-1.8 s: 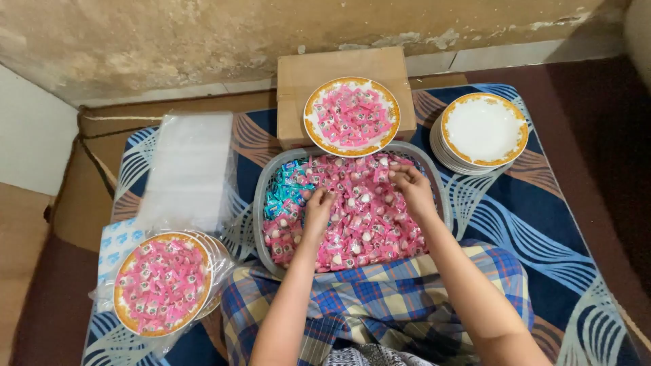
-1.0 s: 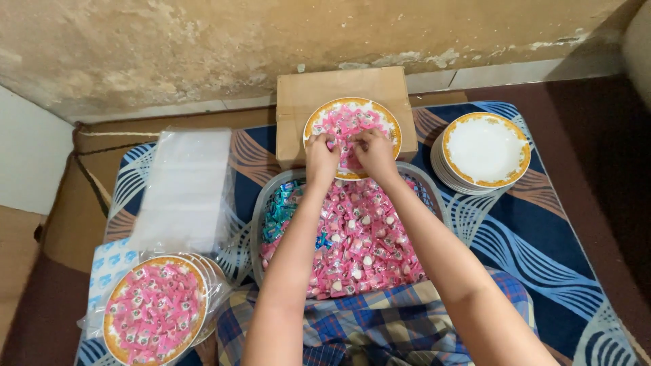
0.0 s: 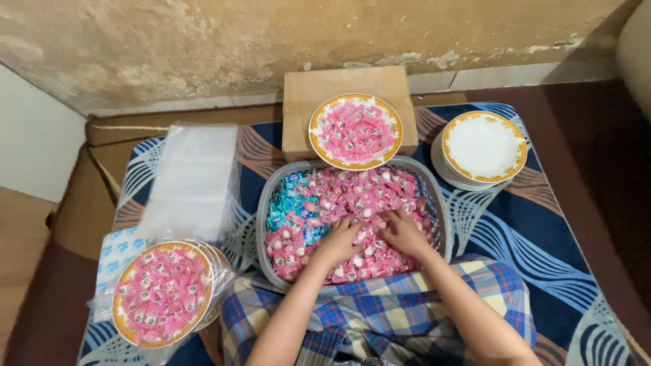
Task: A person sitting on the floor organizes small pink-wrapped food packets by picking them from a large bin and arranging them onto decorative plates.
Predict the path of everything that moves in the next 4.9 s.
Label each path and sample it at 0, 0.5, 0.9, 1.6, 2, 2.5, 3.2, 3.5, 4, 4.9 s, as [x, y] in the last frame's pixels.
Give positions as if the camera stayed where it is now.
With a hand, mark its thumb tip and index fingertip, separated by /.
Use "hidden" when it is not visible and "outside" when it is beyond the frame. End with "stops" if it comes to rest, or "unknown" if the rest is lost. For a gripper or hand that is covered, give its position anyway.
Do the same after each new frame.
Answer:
small pink-wrapped packet: hidden [339, 215] [336, 209] [335, 216] [339, 213] [353, 146] hidden hidden hidden hidden
small pink-wrapped packet: hidden [392, 215] [389, 206] [394, 178] [381, 150] hidden hidden hidden hidden hidden
small pink-wrapped packet: hidden hidden hidden hidden hidden hidden hidden [344, 224] [343, 214] [332, 159]
small pink-wrapped packet: hidden hidden hidden hidden hidden hidden hidden [396, 215] [392, 207] [378, 162]
left hand: [363, 248]/[365, 224] [348, 223]/[340, 204] [339, 210]/[338, 201] [339, 213]/[333, 208] [344, 213]/[345, 209] [363, 148]/[359, 148] [357, 240]/[357, 229] [352, 231]/[352, 219] [346, 220]/[348, 205] [336, 164]/[330, 160]
right hand: [378, 234]/[376, 216] [390, 214]/[387, 211] [386, 205]/[383, 205] [387, 180]/[391, 172] [385, 153]/[380, 147] [403, 179]/[401, 175] [380, 232]/[376, 216] [386, 221]/[385, 210] [385, 211]/[383, 198] [376, 165]/[381, 157]

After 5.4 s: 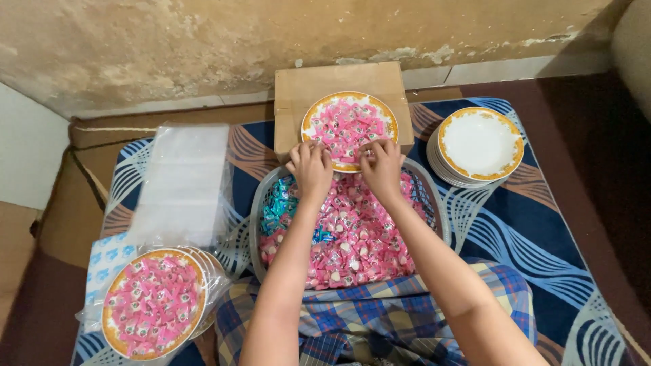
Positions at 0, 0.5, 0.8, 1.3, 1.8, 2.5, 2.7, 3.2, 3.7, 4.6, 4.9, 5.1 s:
small pink-wrapped packet: hidden hidden [346, 241] [329, 237] [327, 232] [314, 161] [323, 140] [315, 129] [316, 138] hidden hidden hidden
small pink-wrapped packet: hidden hidden [375, 237] [377, 220] [383, 194] [383, 160] hidden hidden hidden hidden hidden hidden
small pink-wrapped packet: hidden hidden hidden hidden hidden hidden hidden hidden hidden [332, 236] [330, 221] [332, 218]
small pink-wrapped packet: hidden hidden hidden hidden hidden hidden hidden hidden hidden [385, 230] [393, 210] [392, 206]
left hand: [326, 153]/[323, 152] [361, 246]/[358, 228] [353, 247]/[355, 233] [337, 235]/[335, 224] [335, 231]/[334, 229] [325, 157]/[321, 157] [333, 140]/[329, 141] [312, 140]/[314, 119] [312, 145]/[314, 132] [339, 240]/[339, 226] [334, 232]/[330, 205] [335, 227]/[329, 200]
right hand: [362, 157]/[362, 152] [370, 246]/[363, 227] [376, 249]/[370, 236] [376, 223]/[373, 217] [386, 194]/[384, 185] [385, 166]/[384, 156] [395, 184]/[393, 177] [414, 221]/[411, 217] [413, 224]/[412, 215] [390, 223]/[387, 218] [392, 210]/[390, 204] [391, 208]/[388, 200]

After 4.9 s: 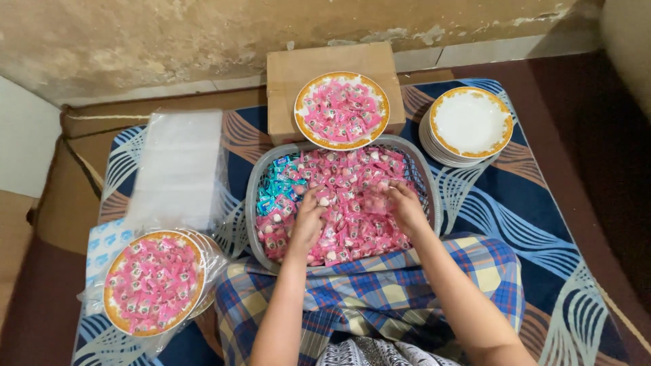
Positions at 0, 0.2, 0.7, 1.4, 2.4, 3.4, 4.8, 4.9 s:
small pink-wrapped packet: [323, 200] [325, 197] [324, 190] [337, 129] hidden hidden hidden hidden
small pink-wrapped packet: [384, 188] [383, 184] [384, 170] [367, 120] hidden hidden hidden hidden
small pink-wrapped packet: hidden hidden hidden hidden [381, 181] [383, 151] hidden hidden
left hand: [327, 211]/[323, 184] [329, 206]/[322, 180] [327, 194]/[326, 183] [339, 144]/[343, 137] [340, 229]/[338, 217] [323, 195]/[323, 185] [339, 165]/[335, 150] [339, 187]/[336, 173]
right hand: [383, 187]/[381, 182] [382, 185]/[380, 178] [386, 174]/[387, 165] [366, 129]/[366, 113] [383, 186]/[381, 171] [381, 150]/[378, 143] [386, 204]/[385, 193] [378, 209]/[379, 194]

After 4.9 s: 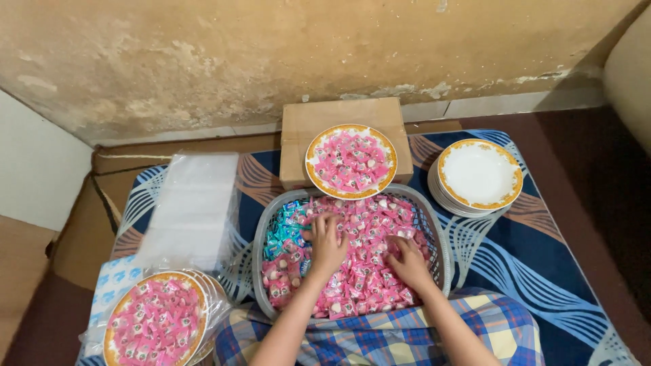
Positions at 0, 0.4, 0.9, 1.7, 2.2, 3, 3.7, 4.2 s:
small pink-wrapped packet: hidden hidden hidden hidden hidden [392, 248] [387, 202] [380, 153]
left hand: [346, 232]/[343, 218] [349, 274]/[348, 260] [333, 263]/[335, 254] [335, 263]/[336, 255] [335, 259]/[335, 253] [332, 259]/[333, 253] [333, 253]/[334, 247] [335, 252]/[336, 246]
right hand: [385, 256]/[386, 240] [379, 265]/[376, 251] [374, 187]/[376, 167] [360, 190]/[351, 169] [379, 238]/[375, 224] [396, 256]/[391, 235] [393, 203]/[398, 193] [382, 158]/[381, 146]

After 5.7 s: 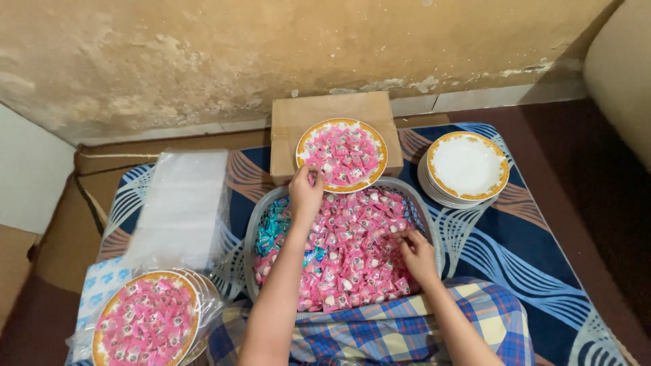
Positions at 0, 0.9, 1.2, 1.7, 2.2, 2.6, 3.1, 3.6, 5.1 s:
small pink-wrapped packet: [313, 173] [314, 156] [318, 153] hidden hidden hidden hidden hidden hidden
small pink-wrapped packet: hidden hidden hidden hidden hidden [383, 248] [385, 225] [377, 197] hidden
small pink-wrapped packet: hidden hidden hidden hidden hidden [331, 259] [317, 233] [317, 228] [338, 242]
left hand: [321, 174]/[319, 172] [320, 162]/[319, 152] [322, 156]/[320, 151] [319, 185]/[320, 178] [347, 282]/[345, 261] [333, 269]/[342, 260] [324, 244]/[327, 223] [330, 236]/[330, 219] [336, 245]/[341, 234]
right hand: [398, 240]/[395, 237] [398, 241]/[393, 236] [399, 241]/[393, 236] [398, 242]/[393, 237] [369, 273]/[365, 253] [385, 259]/[382, 246] [383, 232]/[385, 224] [378, 202]/[379, 196] [374, 233]/[370, 225]

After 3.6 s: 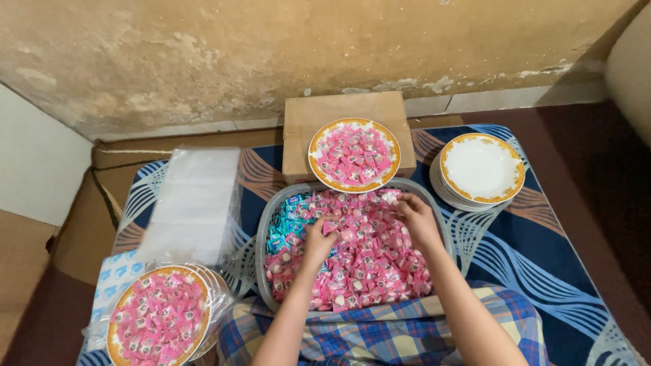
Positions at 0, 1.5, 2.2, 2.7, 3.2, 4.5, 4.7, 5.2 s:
small pink-wrapped packet: [330, 227] [350, 242] [339, 233] [341, 171] [345, 167] hidden hidden hidden
small pink-wrapped packet: hidden [379, 226] [394, 168] hidden hidden hidden hidden hidden
small pink-wrapped packet: hidden hidden hidden hidden hidden [402, 217] [397, 186] [393, 156]
small pink-wrapped packet: hidden hidden hidden hidden hidden [339, 261] [335, 254] [330, 233]
left hand: [342, 235]/[342, 218] [347, 244]/[352, 234] [346, 236]/[344, 227] [351, 182]/[348, 170] [355, 179]/[349, 167] [344, 269]/[341, 257] [339, 263]/[339, 248] [326, 241]/[324, 231]
right hand: [391, 202]/[392, 196] [387, 234]/[383, 225] [398, 179]/[394, 171] [415, 228]/[410, 221] [409, 238]/[405, 231] [399, 217]/[398, 210] [404, 188]/[400, 181] [396, 155]/[399, 155]

